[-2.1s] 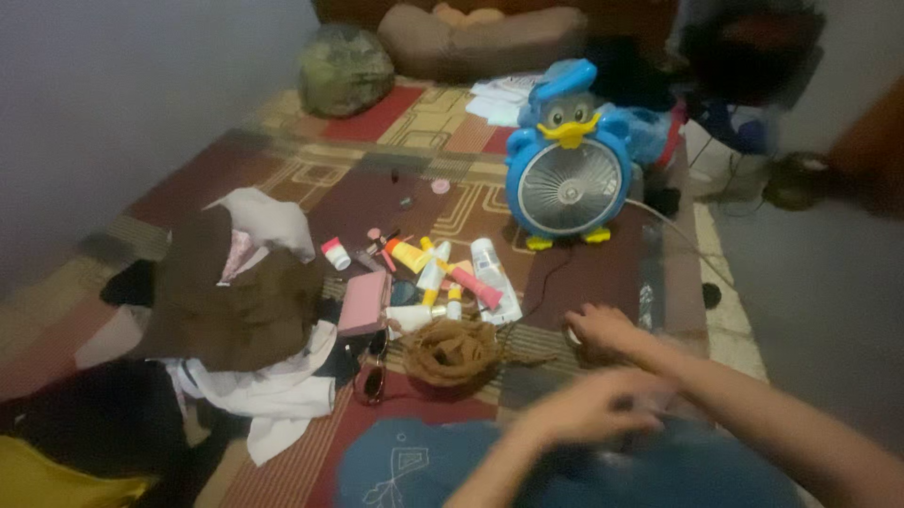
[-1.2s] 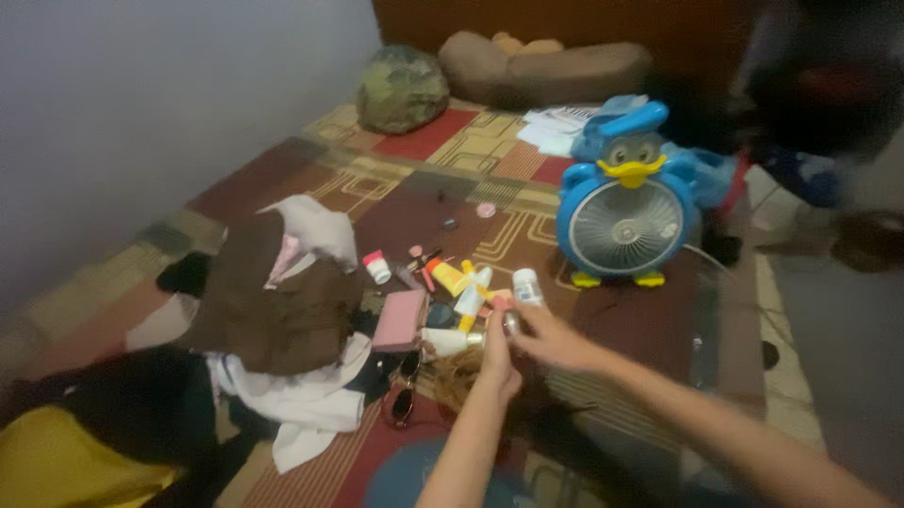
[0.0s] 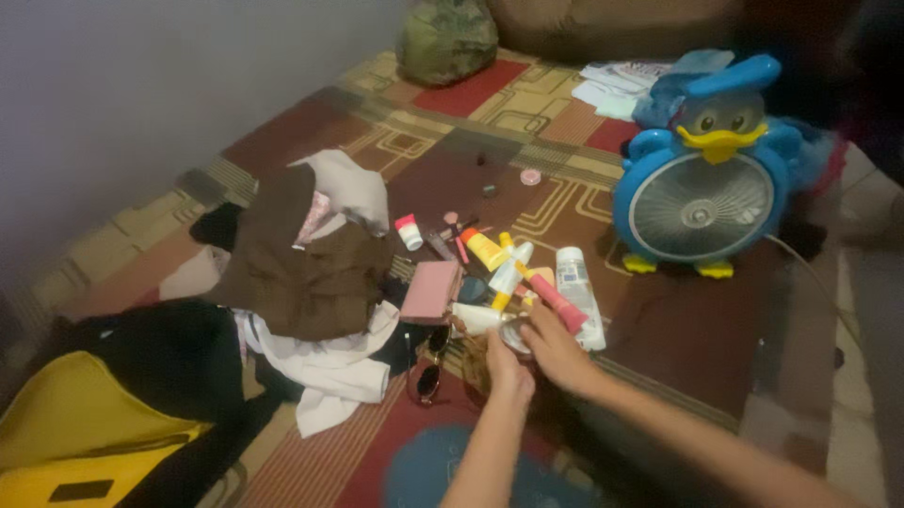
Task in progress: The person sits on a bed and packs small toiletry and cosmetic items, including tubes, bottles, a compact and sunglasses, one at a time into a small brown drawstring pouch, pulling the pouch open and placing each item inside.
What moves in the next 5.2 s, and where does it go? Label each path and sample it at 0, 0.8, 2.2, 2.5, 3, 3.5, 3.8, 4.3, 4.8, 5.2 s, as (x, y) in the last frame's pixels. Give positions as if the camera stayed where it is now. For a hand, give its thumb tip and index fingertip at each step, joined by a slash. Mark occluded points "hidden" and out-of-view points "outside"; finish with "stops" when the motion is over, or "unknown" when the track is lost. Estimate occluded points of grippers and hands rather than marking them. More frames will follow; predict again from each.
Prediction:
brown drawstring pouch: (477, 370) (477, 370) (557, 400) (562, 400) (560, 385) (561, 393) (564, 390) (587, 395) (565, 405) (575, 403)
round silver compact: (516, 336) (544, 339) (575, 323) (566, 339) (565, 340) (563, 352) (564, 352) (576, 354) (564, 392) (564, 392)
left hand: (482, 310)/(510, 295) (520, 331)/(530, 309) (538, 343)/(539, 332) (554, 358)/(551, 320) (530, 344)/(531, 320) (533, 356)/(545, 335) (535, 343)/(547, 331) (562, 353)/(575, 339) (533, 361)/(537, 359) (550, 353)/(553, 341)
right hand: (512, 322)/(506, 293) (530, 337)/(531, 301) (581, 314)/(567, 309) (581, 314)/(558, 309) (555, 345)/(563, 323) (568, 359)/(572, 321) (562, 361)/(555, 333) (589, 363)/(580, 345) (572, 340)/(568, 330) (575, 328)/(567, 311)

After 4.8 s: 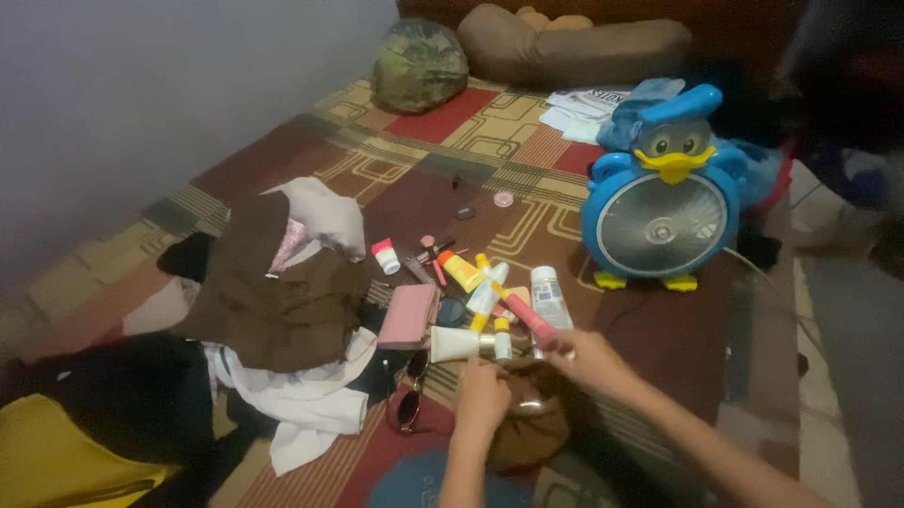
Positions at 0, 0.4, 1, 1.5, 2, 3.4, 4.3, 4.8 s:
brown drawstring pouch: (528, 416) (536, 413) (540, 397) (540, 397) (540, 397) (526, 405) (523, 396) (541, 395)
pink tube: (531, 317) (529, 314) (545, 321) (474, 330) (499, 342) (545, 357) (538, 349) (557, 356)
left hand: (500, 375)/(505, 373) (516, 366)/(519, 354) (538, 350)/(529, 306) (461, 326)/(475, 306) (480, 320)/(471, 305) (502, 357)/(511, 350) (511, 349)/(519, 332) (522, 370)/(526, 345)
right hand: (536, 352)/(533, 343) (539, 341)/(532, 324) (539, 318)/(537, 297) (483, 407)/(481, 349) (512, 371)/(507, 330) (550, 374)/(531, 319) (530, 360)/(532, 342) (557, 375)/(550, 337)

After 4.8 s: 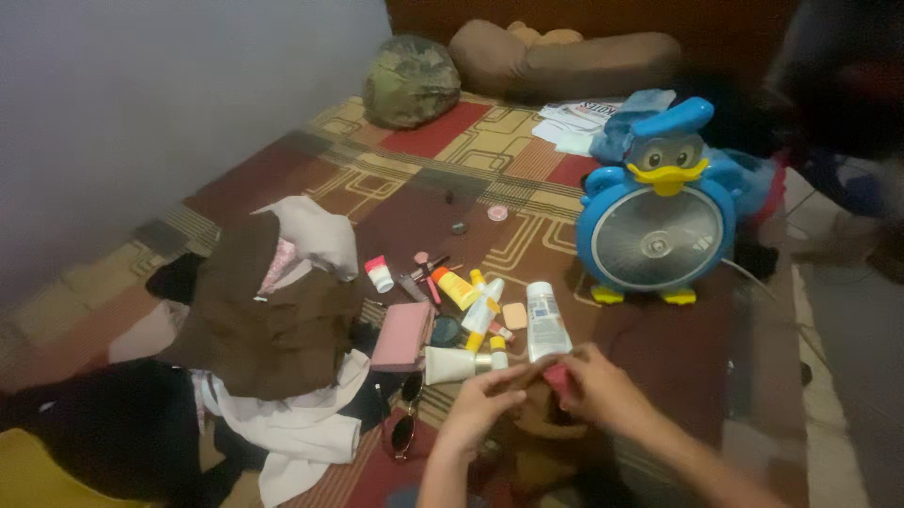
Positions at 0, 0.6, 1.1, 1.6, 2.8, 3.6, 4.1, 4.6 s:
small white bottle with yellow cap: (499, 353) (499, 353) (499, 353) (500, 356) (498, 347) (535, 352) (577, 326) (537, 386)
left hand: (522, 395)/(526, 368) (536, 402)/(516, 379) (510, 403)/(496, 387) (492, 347)/(487, 336) (493, 343)/(512, 325) (542, 363)/(518, 326) (524, 367)/(525, 357) (510, 379)/(506, 369)
right hand: (560, 399)/(551, 359) (565, 387)/(560, 361) (549, 405)/(537, 377) (562, 384)/(560, 368) (506, 403)/(499, 357) (551, 349)/(540, 322) (597, 314)/(598, 296) (535, 378)/(541, 370)

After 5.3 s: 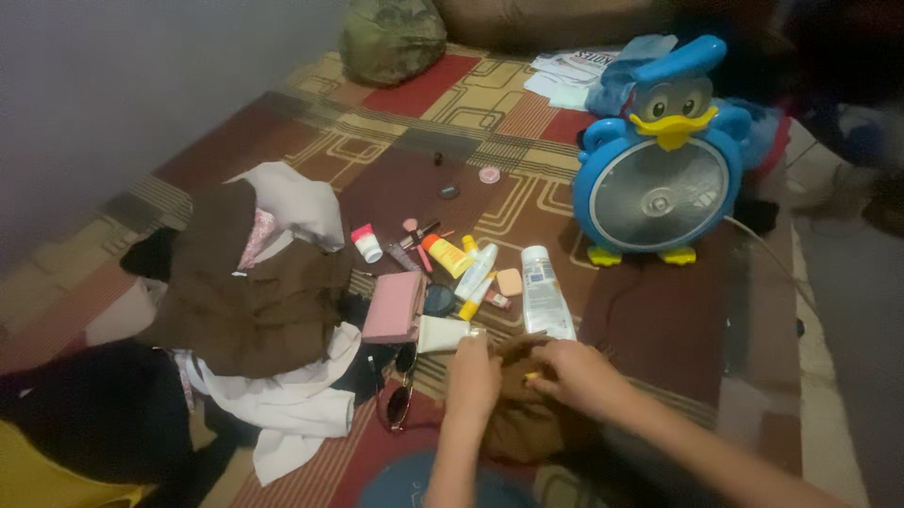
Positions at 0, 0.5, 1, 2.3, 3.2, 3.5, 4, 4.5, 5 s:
white and yellow sunscreen tube: (473, 299) (479, 291) (479, 295) (538, 320) (561, 314) (558, 321) (546, 322) (579, 298) (551, 322)
left hand: (499, 357)/(487, 343) (498, 309)/(490, 308) (486, 312)/(480, 297) (519, 305)/(545, 310) (551, 334)/(547, 309) (530, 311)/(547, 302) (556, 348)/(554, 312) (501, 342)/(500, 330) (506, 353)/(499, 350)
right hand: (532, 384)/(538, 367) (542, 382)/(537, 359) (541, 361)/(531, 344) (558, 312)/(582, 258) (564, 308)/(552, 311) (565, 309)/(566, 309) (559, 316)/(554, 309) (593, 289)/(600, 269) (561, 314)/(566, 290)

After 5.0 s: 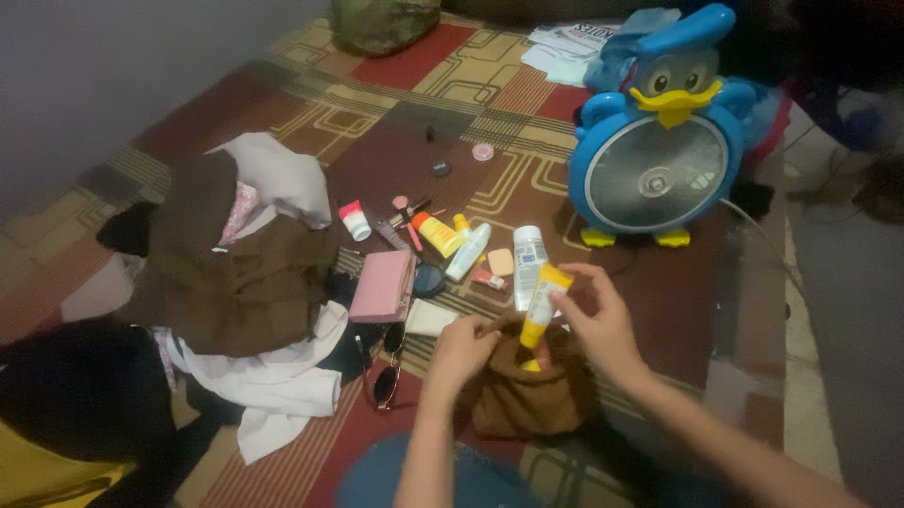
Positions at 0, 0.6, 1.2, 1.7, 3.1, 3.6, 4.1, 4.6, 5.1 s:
brown drawstring pouch: (530, 384) (518, 383) (499, 371) (470, 363) (428, 348) (457, 350) (457, 350) (446, 367) (446, 367)
white and yellow sunscreen tube: (544, 305) (510, 345) hidden hidden hidden (432, 347) stops
small pink lip tint bottle: (489, 279) (489, 279) (489, 279) (489, 279) (489, 279) (483, 276) (478, 273) (398, 286) (405, 295)
left hand: (497, 334)/(490, 331) (499, 319)/(491, 314) (468, 322)/(464, 311) (434, 331)/(438, 323) (423, 311)/(418, 313) (376, 338)/(379, 331) (408, 296)/(408, 284) (394, 293)/(413, 284) (409, 302)/(415, 283)
right hand: (554, 296)/(560, 271) (514, 365)/(516, 340) (500, 361)/(491, 344) (472, 386)/(451, 359) (446, 354)/(425, 336) (470, 259)/(470, 248) (467, 273)/(460, 263) (399, 296)/(391, 278) (419, 338)/(399, 295)

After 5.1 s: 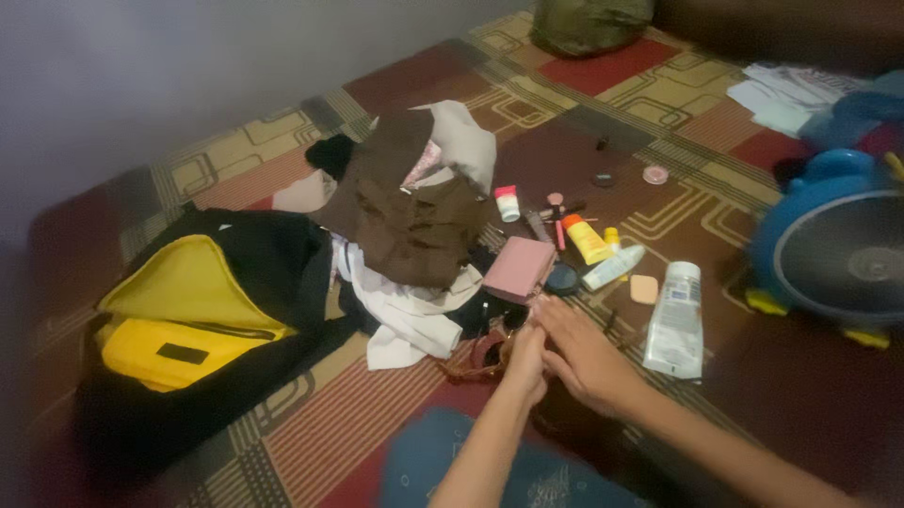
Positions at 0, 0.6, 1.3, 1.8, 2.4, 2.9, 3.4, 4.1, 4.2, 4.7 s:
brown drawstring pouch: (568, 409) (568, 409) (568, 409) (568, 409) (568, 409) (583, 388) (567, 398) (576, 390) (578, 393) (567, 395)
small pink lip tint bottle: (538, 305) (540, 310) (556, 336) (562, 329) (574, 327) (591, 311) (589, 313) (571, 314) (581, 323) (567, 332)
left hand: (545, 314)/(555, 298) (544, 310)/(559, 293) (553, 302)/(567, 303) (562, 312)/(569, 332) (582, 336)/(583, 314) (557, 338)/(545, 314) (529, 330)/(521, 324) (550, 327)/(547, 323) (558, 327)/(552, 324) (550, 330)/(544, 328)
right hand: (547, 354)/(544, 305) (558, 363)/(546, 310) (565, 355)/(559, 313) (570, 334)/(568, 320) (598, 316)/(593, 301) (613, 301)/(607, 296) (602, 299)/(599, 286) (583, 293)/(575, 279) (595, 297)/(583, 284) (573, 325)/(573, 312)

